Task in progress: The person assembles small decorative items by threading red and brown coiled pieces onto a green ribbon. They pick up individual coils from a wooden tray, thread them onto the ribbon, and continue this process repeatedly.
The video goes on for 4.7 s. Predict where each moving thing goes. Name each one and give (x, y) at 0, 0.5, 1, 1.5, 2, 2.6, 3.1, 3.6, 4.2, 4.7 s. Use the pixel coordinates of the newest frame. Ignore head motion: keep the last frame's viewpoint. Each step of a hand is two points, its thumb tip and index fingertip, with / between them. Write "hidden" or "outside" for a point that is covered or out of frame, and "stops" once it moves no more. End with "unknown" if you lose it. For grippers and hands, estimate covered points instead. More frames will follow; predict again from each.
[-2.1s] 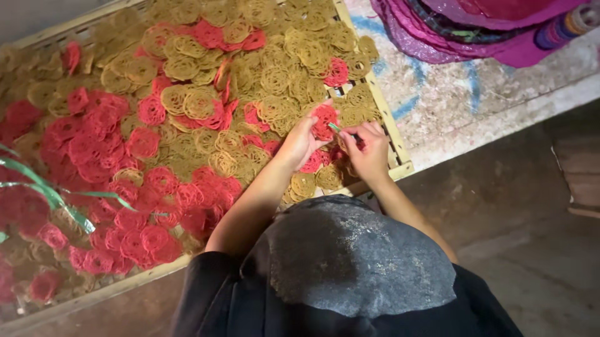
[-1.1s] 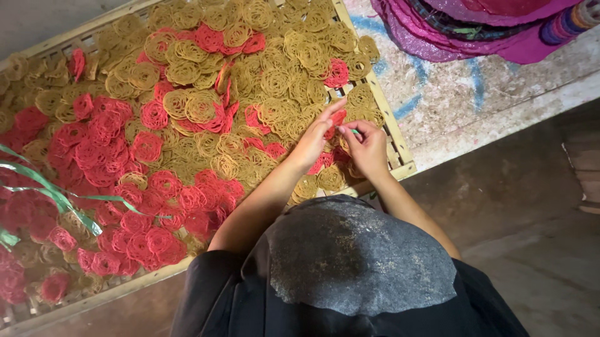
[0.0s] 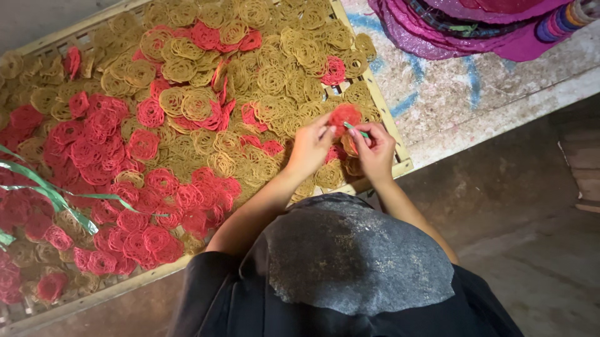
green ribbon with threaded coils: (354, 146) (354, 149) (353, 149) (351, 150) (350, 150) (368, 155) (366, 149) (368, 140) (349, 140) (350, 141)
red coil: (345, 118) (336, 120) (337, 122) (339, 123) (341, 130) (372, 144) (363, 148) (367, 137) hidden hidden
red coil: (333, 70) (333, 70) (333, 70) (333, 70) (333, 70) (333, 70) (333, 70) (350, 62) (331, 107) (342, 111)
left hand: (335, 129)/(337, 112) (329, 132)/(333, 114) (333, 133)/(335, 113) (336, 133)/(335, 115) (337, 128)/(342, 119) (363, 136)/(373, 127) (374, 110)/(384, 100) (341, 69)/(344, 56) (324, 108)/(328, 99) (335, 118)/(338, 104)
right hand: (354, 131)/(353, 131) (347, 129)/(349, 129) (343, 131)/(345, 128) (343, 132)/(345, 129) (343, 134)/(348, 130) (384, 144)/(381, 131) (377, 132)/(373, 130) (376, 126)/(375, 125) (345, 121)/(349, 124) (346, 121)/(351, 124)

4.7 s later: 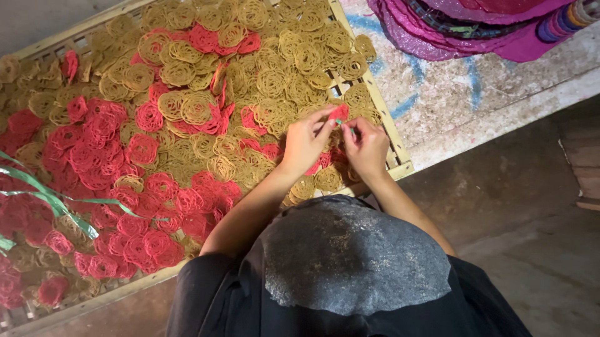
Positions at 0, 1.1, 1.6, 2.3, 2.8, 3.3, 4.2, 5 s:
green ribbon with threaded coils: (347, 145) (350, 138) (383, 121) (344, 137) (356, 130) (357, 131) (366, 134) (366, 130)
red coil: (338, 115) (348, 132) (374, 121) (331, 139) (335, 137) (335, 140) hidden hidden
brown coil: hidden hidden hidden hidden hidden hidden (296, 121) (310, 127)
left hand: (332, 122)/(334, 108) (338, 111)/(345, 103) (313, 103)/(311, 86) (294, 139)/(292, 125) (289, 157)/(288, 143) (303, 154)/(305, 153) (282, 125)/(282, 112) (301, 138)/(303, 126)
right hand: (343, 125)/(348, 128) (377, 149)/(378, 149) (436, 106)/(427, 108) (355, 135)/(350, 112) (313, 146)/(313, 149) (312, 156)/(309, 152) (314, 139)/(316, 136) (313, 138)/(317, 136)

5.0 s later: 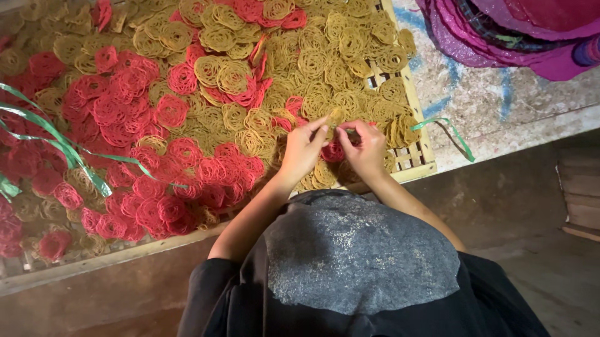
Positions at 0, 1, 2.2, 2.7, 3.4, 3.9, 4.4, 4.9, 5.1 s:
brown coil: (335, 119) (356, 131) hidden hidden hidden hidden hidden hidden hidden
brown coil: hidden hidden (330, 113) (339, 118) (352, 144) (353, 141) hidden hidden hidden
left hand: (324, 129)/(327, 117) (350, 127)/(354, 119) (319, 121)/(323, 109) (329, 128)/(334, 110) (345, 132)/(353, 125) (308, 99)/(319, 74) (313, 114)/(317, 104) (320, 124)/(322, 109) (323, 126)/(327, 107)
right hand: (340, 130)/(343, 129) (356, 135)/(360, 118) (342, 125)/(344, 127) (340, 127)/(344, 130) (359, 129)/(362, 132) (361, 125)/(354, 131) (344, 124)/(344, 121) (342, 125)/(344, 124) (342, 126)/(344, 126)

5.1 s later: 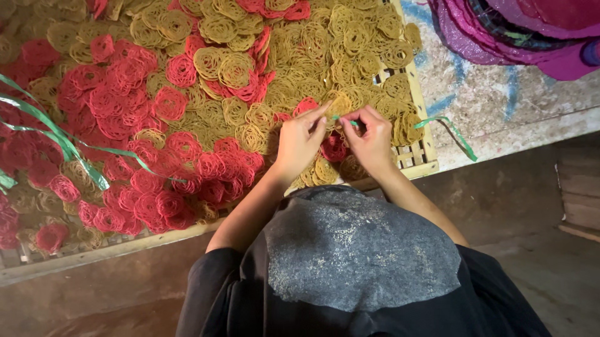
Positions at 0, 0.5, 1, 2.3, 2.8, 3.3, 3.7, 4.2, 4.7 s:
brown coil: (339, 104) (339, 105) (343, 131) hidden hidden hidden hidden hidden hidden
brown coil: hidden hidden hidden (322, 115) (332, 109) (340, 108) (342, 124) (344, 129) (355, 132)
left hand: (324, 119)/(328, 100) (323, 129)/(335, 108) (337, 121)/(343, 113) (312, 108)/(312, 93) (321, 113)/(322, 95) (334, 117)/(334, 96) (331, 122)/(333, 110) (337, 125)/(335, 125) (351, 108)/(347, 102)
right hand: (343, 119)/(345, 120) (344, 119)/(346, 122) (354, 128)/(350, 123) (336, 124)/(338, 121) (332, 129)/(335, 124) (336, 127)/(341, 122) (348, 123)/(351, 116) (347, 127)/(348, 122) (366, 112)/(360, 112)

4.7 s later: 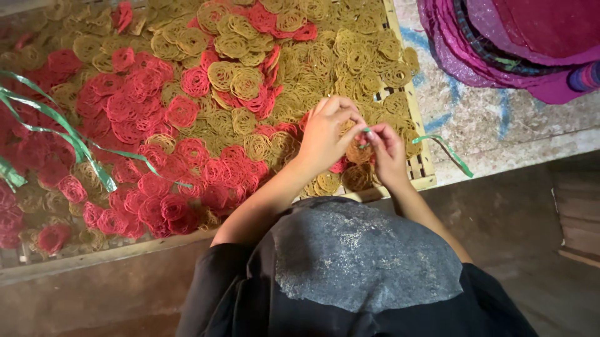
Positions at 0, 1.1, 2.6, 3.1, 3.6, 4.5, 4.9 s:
green ribbon with threaded coils: (401, 143) (405, 142) (400, 147) (392, 150) (391, 148) stops
brown coil: hidden (341, 116) (358, 151) (358, 152) (355, 148) hidden hidden
left hand: (356, 127)/(353, 121) (328, 120)/(333, 109) (352, 133)/(360, 127) (341, 191)/(344, 166) (345, 193)/(360, 176) (337, 161)/(335, 139) (338, 161)/(334, 140)
right hand: (370, 132)/(364, 132) (355, 128)/(357, 127) (366, 136)/(364, 134) (372, 133)/(370, 127) (367, 128)/(366, 123) (363, 175)/(364, 149) (363, 171)/(365, 154)

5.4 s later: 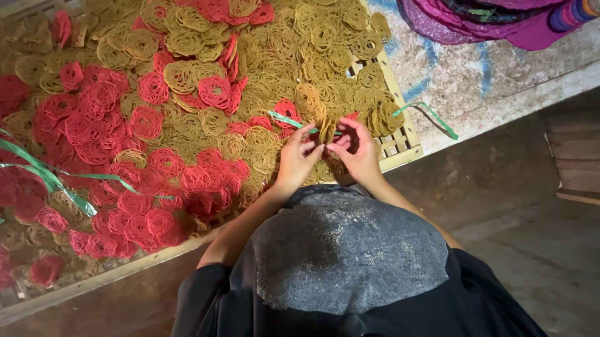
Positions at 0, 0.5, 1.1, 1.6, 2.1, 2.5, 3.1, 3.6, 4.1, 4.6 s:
green ribbon with threaded coils: (369, 121) (376, 121) (377, 121) (382, 120) (382, 118) (382, 119) (370, 132) (372, 127) (376, 126) (370, 118)
brown coil: hidden hidden (316, 95) (312, 106) (317, 108) (322, 107) (338, 136) (338, 137) (335, 136) hidden
left hand: (324, 146)/(314, 121) (336, 151)/(336, 138) (303, 94)/(303, 84) (299, 112)/(296, 103) (306, 115)/(302, 106) (310, 120)/(311, 109) (330, 127)/(338, 119) (328, 123)/(331, 117) (330, 133)/(333, 114) (315, 130)/(325, 130)
right hand: (331, 146)/(340, 121) (336, 128)/(335, 120) (345, 113)/(341, 107) (321, 116)/(326, 116) (319, 117)/(329, 120) (321, 115)/(331, 119) (359, 117)/(351, 104) (346, 122)/(348, 121) (340, 129)/(334, 125) (361, 137)/(356, 129)

